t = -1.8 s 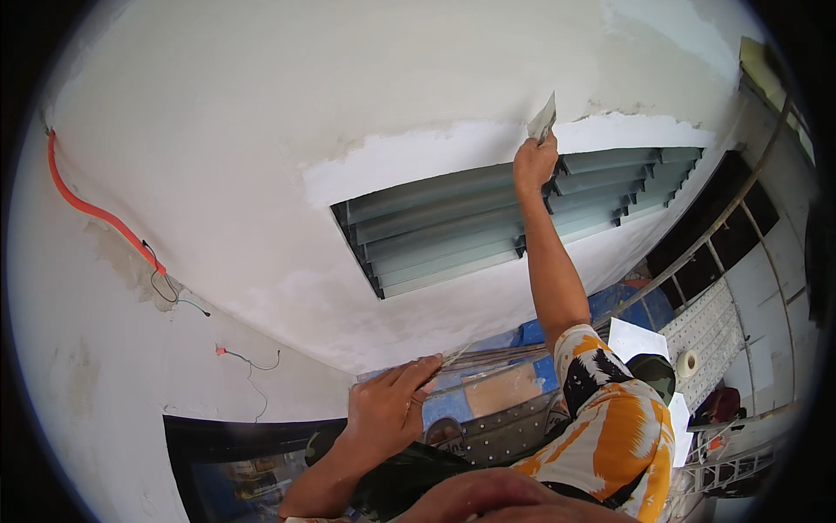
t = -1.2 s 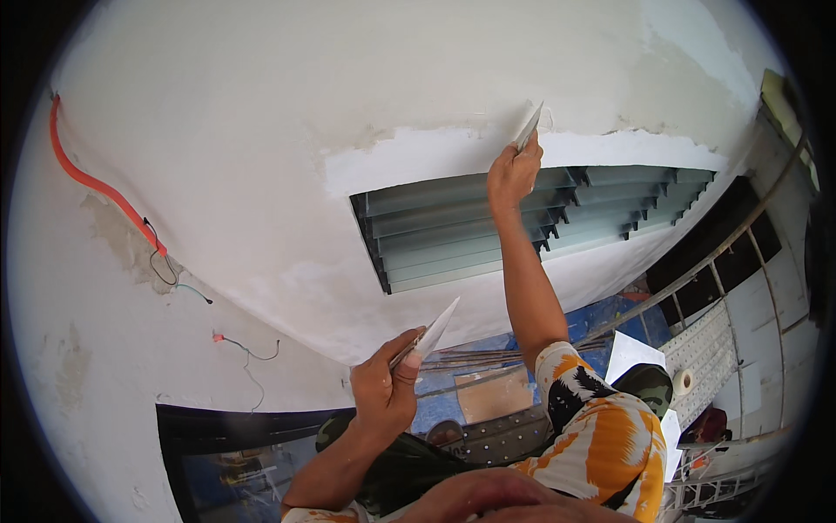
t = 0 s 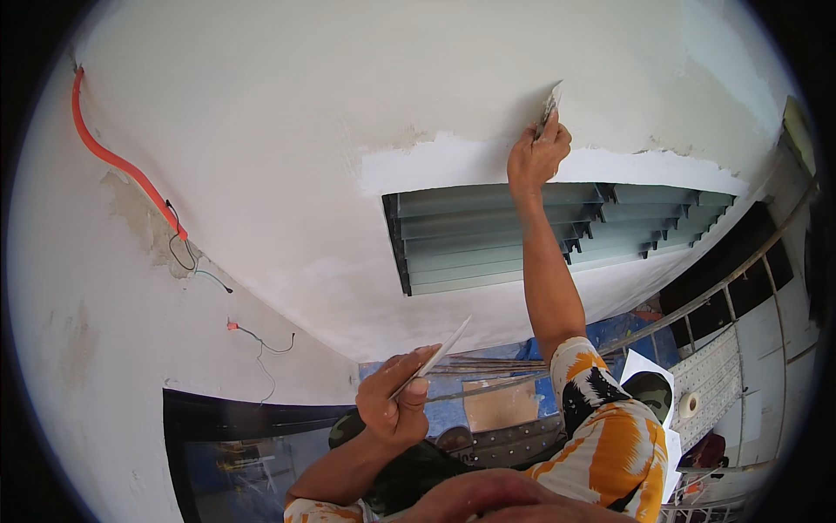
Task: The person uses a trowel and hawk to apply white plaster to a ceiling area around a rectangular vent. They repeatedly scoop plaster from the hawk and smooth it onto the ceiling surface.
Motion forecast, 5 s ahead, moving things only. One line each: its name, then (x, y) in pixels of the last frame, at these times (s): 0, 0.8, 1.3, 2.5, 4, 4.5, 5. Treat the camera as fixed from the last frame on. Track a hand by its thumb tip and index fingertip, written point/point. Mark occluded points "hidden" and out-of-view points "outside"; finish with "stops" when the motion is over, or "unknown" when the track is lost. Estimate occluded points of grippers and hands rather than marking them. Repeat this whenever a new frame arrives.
wide metal plaster scraper: (438, 354) (373, 348) (412, 358) (340, 341) (396, 338) (403, 337) (362, 332)
metal plaster scraper: (550, 107) (601, 162) (376, 127) (614, 151) (585, 164) (478, 107) (381, 209)
left hand: (424, 386)/(415, 352) (346, 385)/(342, 352) (387, 394)/(384, 356) (288, 336)/(305, 304) (347, 337)/(357, 297) (347, 343)/(362, 309) (327, 326)/(345, 309)
right hand: (530, 129)/(554, 111) (588, 170)/(600, 164) (373, 163)/(390, 124) (604, 164)/(614, 160) (590, 187)/(599, 164) (462, 138)/(490, 112) (390, 236)/(385, 204)

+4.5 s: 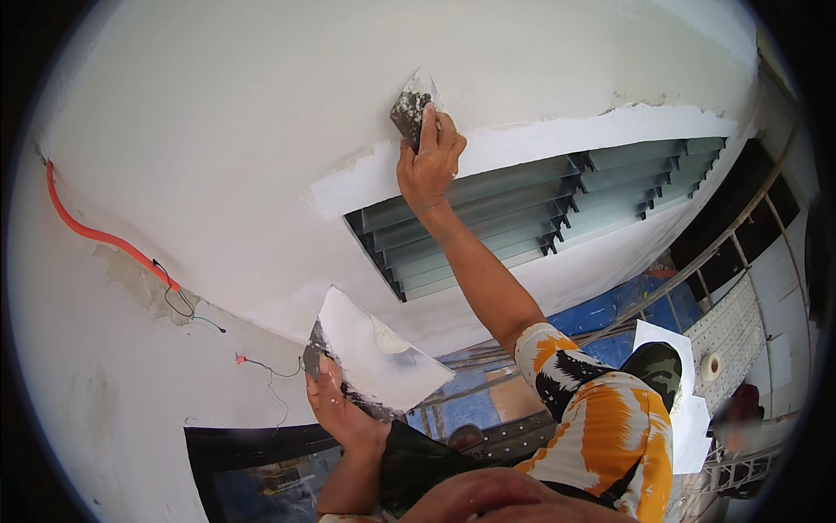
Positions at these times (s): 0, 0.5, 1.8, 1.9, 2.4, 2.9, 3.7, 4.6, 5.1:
wide metal plaster scraper: (368, 356) (334, 355) (598, 263) (590, 259) (578, 260) (567, 268) (628, 378) (637, 337) (623, 344)
metal plaster scraper: (415, 107) (330, 235) (659, 432) (650, 436) (647, 423) (651, 440) (671, 434) (643, 436) (634, 430)
left hand: (314, 369)/(327, 334) (300, 354)/(315, 336) (596, 251)/(602, 254) (590, 248)/(593, 252) (579, 243)/(575, 242) (572, 253)/(562, 251) (626, 358)/(627, 360) (637, 318)/(640, 317) (620, 328)/(622, 328)
right hand: (407, 142)/(427, 109) (344, 259)/(333, 229) (649, 438)/(652, 422) (647, 440)/(646, 427) (644, 435)/(642, 426) (644, 452)/(649, 437) (671, 443)/(673, 437) (639, 447)/(642, 433) (632, 442)/(630, 429)

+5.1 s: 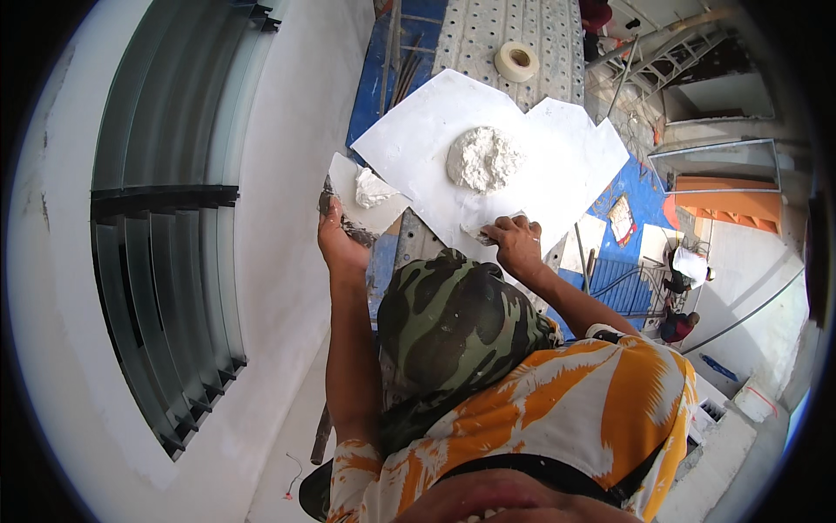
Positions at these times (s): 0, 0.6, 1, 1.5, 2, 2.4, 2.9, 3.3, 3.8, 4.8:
wide metal plaster scraper: (362, 199) (426, 187) (339, 157) (164, 345) (218, 504) (218, 506) (258, 501) (289, 521) (292, 520) (296, 518)
metal plaster scraper: (494, 225) (494, 188) (473, 144) (220, 189) (213, 510) (243, 488) (176, 411) (75, 208) (44, 212) (49, 279)
left hand: (336, 199)/(343, 184) (398, 177)/(411, 168) (300, 156)/(312, 138) (141, 366)/(144, 342) (206, 515)/(198, 505) (213, 518)/(207, 510) (250, 513)/(240, 497) outside/(272, 520) stops
right hand: (505, 239)/(488, 228) (504, 205)/(482, 191) (485, 144)/(471, 138) (233, 190)/(216, 166) (210, 489)/outside (245, 480)/(242, 495) (171, 422)/(165, 400) (79, 220)/(74, 192) (61, 225)/(46, 198) (68, 292)/(53, 271)

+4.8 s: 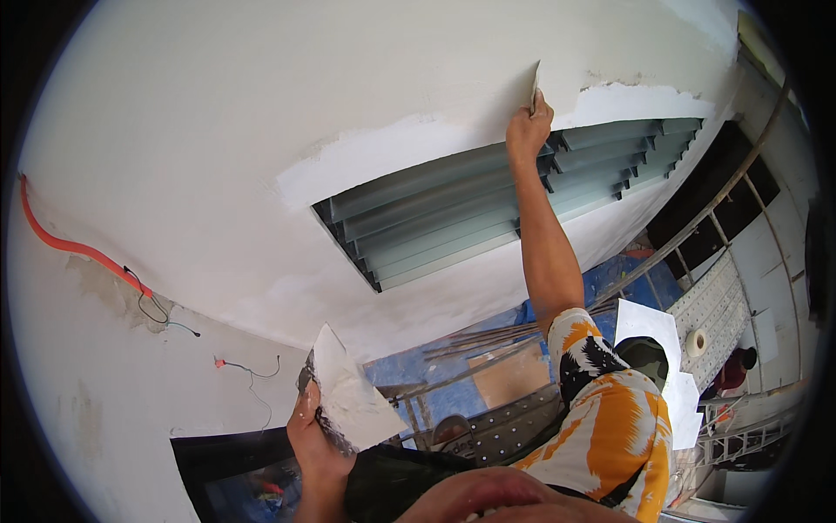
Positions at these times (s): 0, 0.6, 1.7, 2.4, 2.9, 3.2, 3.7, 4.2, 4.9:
wide metal plaster scraper: (347, 395) (349, 390) (312, 370) (337, 360) (284, 329) (315, 349) (309, 390) (308, 393) (326, 377)
metal plaster scraper: (536, 86) (570, 105) (343, 255) (399, 343) (405, 314) (467, 223) (566, 109) (571, 104) (473, 136)
left hand: (310, 382)/(327, 362) (314, 378)/(333, 362) (287, 372)/(302, 355) (304, 346)/(310, 335) (254, 343)/(254, 329) (272, 347)/(283, 320) (275, 379)/(290, 359) (270, 381)/(289, 360) (289, 361)/(307, 344)
right hand: (527, 107)/(537, 91) (553, 120)/(560, 108) (330, 279)/(317, 260) (442, 334)/(406, 348) (415, 318)/(403, 319) (485, 229)/(467, 211) (552, 134)/(566, 113) (563, 126)/(568, 109) (491, 158)/(501, 132)

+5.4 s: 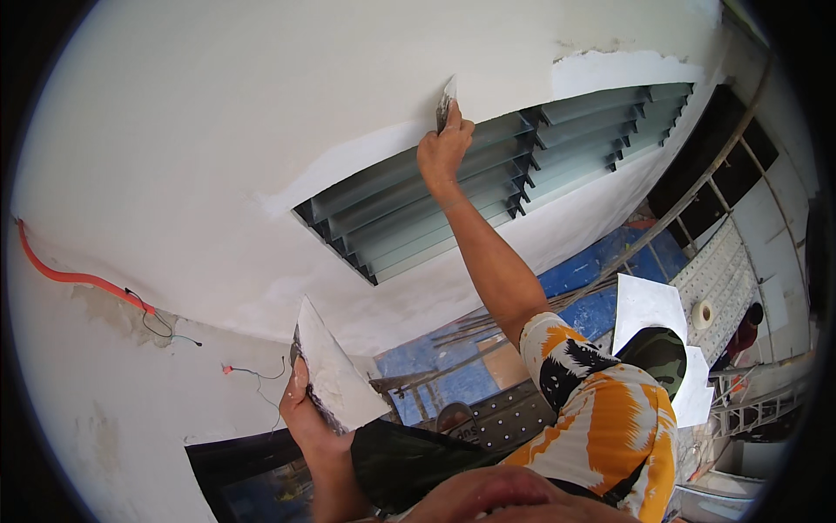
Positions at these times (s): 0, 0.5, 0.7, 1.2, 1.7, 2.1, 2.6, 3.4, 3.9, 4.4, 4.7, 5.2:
wide metal plaster scraper: (332, 373) (315, 396) (324, 385) (321, 374) (319, 378) (323, 378) (272, 388) (285, 397) (292, 388) (291, 370) (286, 380) (316, 389)
metal plaster scraper: (447, 103) (538, 81) (531, 73) (293, 174) (550, 61) (324, 129) (267, 244) (561, 78) (331, 166) (319, 275) (366, 296) (517, 67)
left hand: (294, 358)/(311, 336) (280, 382)/(296, 360) (286, 377)/(302, 355) (286, 370)/(300, 347) (284, 370)/(298, 346) (286, 373)/(302, 352) (249, 385)/(258, 371) (251, 389)/(262, 372) (257, 384)/(269, 360) (265, 370)/(275, 356) (259, 370)/(269, 352) (275, 383)/(290, 358)
right hand: (437, 137)/(455, 105) (525, 105)/(529, 84) (523, 93)/(530, 74) (313, 196)/(315, 157) (539, 76)/(547, 64) (337, 161)/(331, 121) (279, 259)/(268, 248) (547, 94)/(555, 84) (329, 192)/(338, 157) (328, 301)/(312, 283) (386, 290)/(368, 277) (504, 84)/(518, 68)

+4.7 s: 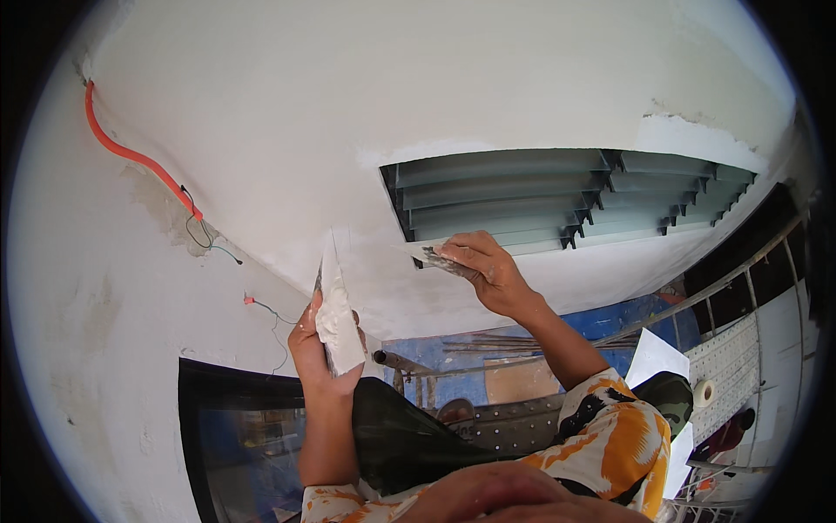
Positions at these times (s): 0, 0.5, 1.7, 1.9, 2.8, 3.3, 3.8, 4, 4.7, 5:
wide metal plaster scraper: (337, 314) (364, 331) (351, 244) (467, 297) (339, 311) (301, 339) (355, 285) (416, 271) (409, 268) (388, 258)
metal plaster scraper: (441, 260) (612, 110) (434, 279) (450, 253) (446, 279) (422, 184) (513, 249) (518, 273) (459, 270) (494, 255)
left hand: (313, 296)/(330, 282) (327, 312)/(348, 294) (336, 296)/(333, 267) (452, 337)/(463, 308) (329, 304)/(340, 291) (290, 332)/(302, 316) (335, 267)/(350, 256) (397, 247)/(406, 242) (386, 248)/(397, 244) (366, 241)/(374, 232)
right hand: (461, 260)/(448, 243) (598, 121)/(613, 111) (455, 271)/(443, 266) (483, 279)/(463, 271) (454, 276)/(448, 241) (432, 166)/(434, 153) (504, 257)/(506, 233) (514, 282)/(508, 264) (465, 289)/(442, 253) (514, 263)/(486, 248)

